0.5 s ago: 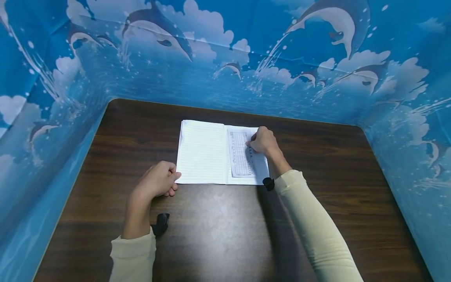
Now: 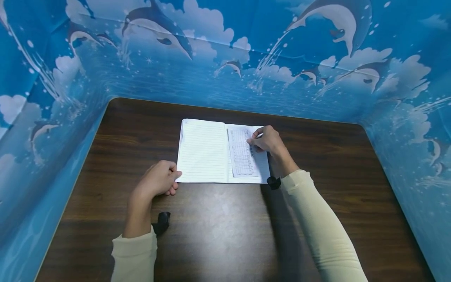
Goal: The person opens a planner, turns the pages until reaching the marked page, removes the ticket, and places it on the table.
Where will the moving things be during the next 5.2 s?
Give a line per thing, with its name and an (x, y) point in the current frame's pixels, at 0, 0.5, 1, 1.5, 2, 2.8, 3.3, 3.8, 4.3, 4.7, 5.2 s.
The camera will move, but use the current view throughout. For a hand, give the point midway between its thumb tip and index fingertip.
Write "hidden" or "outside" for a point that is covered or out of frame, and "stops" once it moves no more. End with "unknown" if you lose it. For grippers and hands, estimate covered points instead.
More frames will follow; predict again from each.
printed paper ticket: (242, 152) (246, 149) (251, 147) (276, 149) (286, 155) stops
left hand: (174, 178) (175, 178) (175, 179) (176, 178) (176, 179) (175, 178) (175, 178) (176, 178) (174, 180) (174, 173) (202, 161)
right hand: (246, 142) (251, 139) (256, 137) (281, 140) (291, 145) (283, 141) (260, 146) (260, 147) (260, 147) stops

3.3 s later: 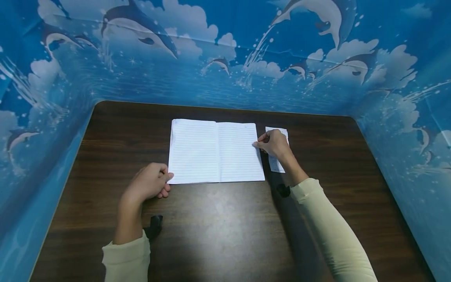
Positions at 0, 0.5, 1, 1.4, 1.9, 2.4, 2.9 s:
white lined notebook: (218, 151) (218, 151) (218, 151) (215, 151) (223, 151) (238, 150) (233, 146)
left hand: (166, 180) (167, 181) (164, 182) (164, 175) (191, 162) (235, 155) (247, 168)

